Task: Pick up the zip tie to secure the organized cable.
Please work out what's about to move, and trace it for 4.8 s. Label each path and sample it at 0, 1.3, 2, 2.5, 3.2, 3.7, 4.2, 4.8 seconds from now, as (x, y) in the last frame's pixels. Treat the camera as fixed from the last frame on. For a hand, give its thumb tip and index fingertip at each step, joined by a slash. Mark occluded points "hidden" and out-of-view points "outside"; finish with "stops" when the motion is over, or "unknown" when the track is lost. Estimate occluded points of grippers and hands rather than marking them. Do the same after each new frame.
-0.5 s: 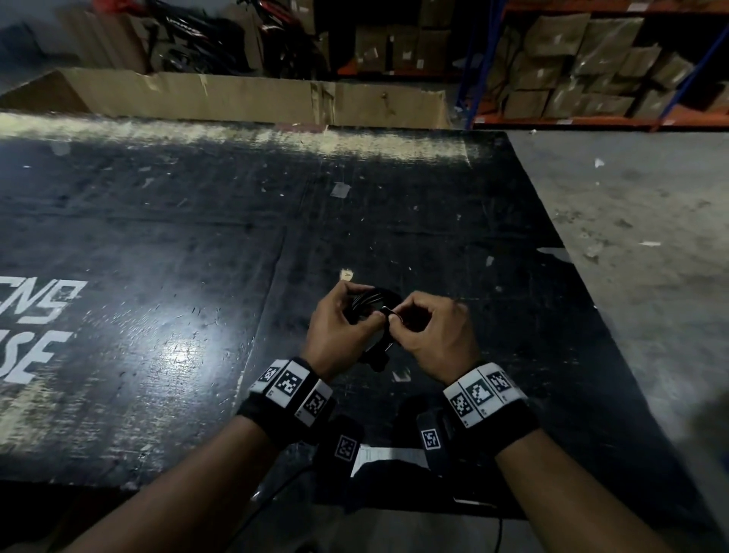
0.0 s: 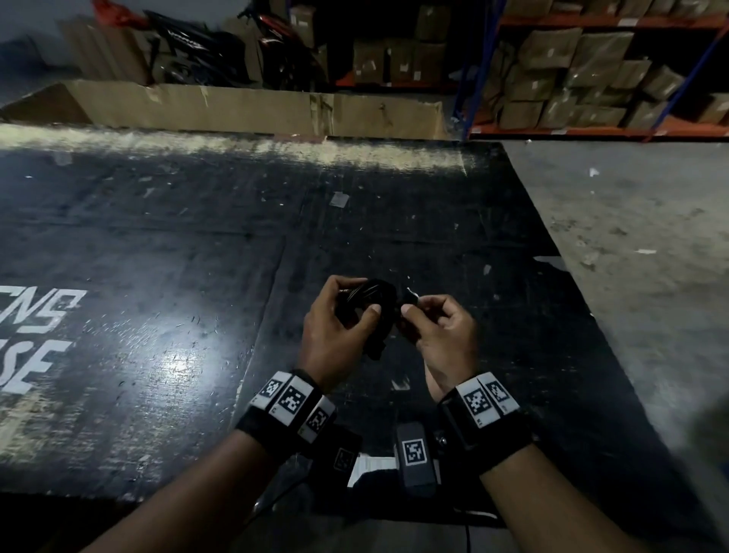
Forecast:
coiled black cable: (374, 310) (380, 317) (382, 319) (384, 329) (395, 342) (399, 330) stops
left hand: (376, 303)/(366, 287) (378, 303)/(386, 292) (369, 302)/(380, 293) (369, 306)/(382, 300) (388, 328)/(397, 325) (365, 341)/(368, 317) (358, 340)/(362, 325) (336, 317)/(341, 313)
right hand: (404, 307)/(412, 306) (399, 317)/(397, 310) (398, 316)/(411, 312) (403, 341)/(398, 326) (410, 336)/(411, 329) (438, 331)/(453, 318) (430, 342)/(436, 333) (449, 331)/(450, 330)

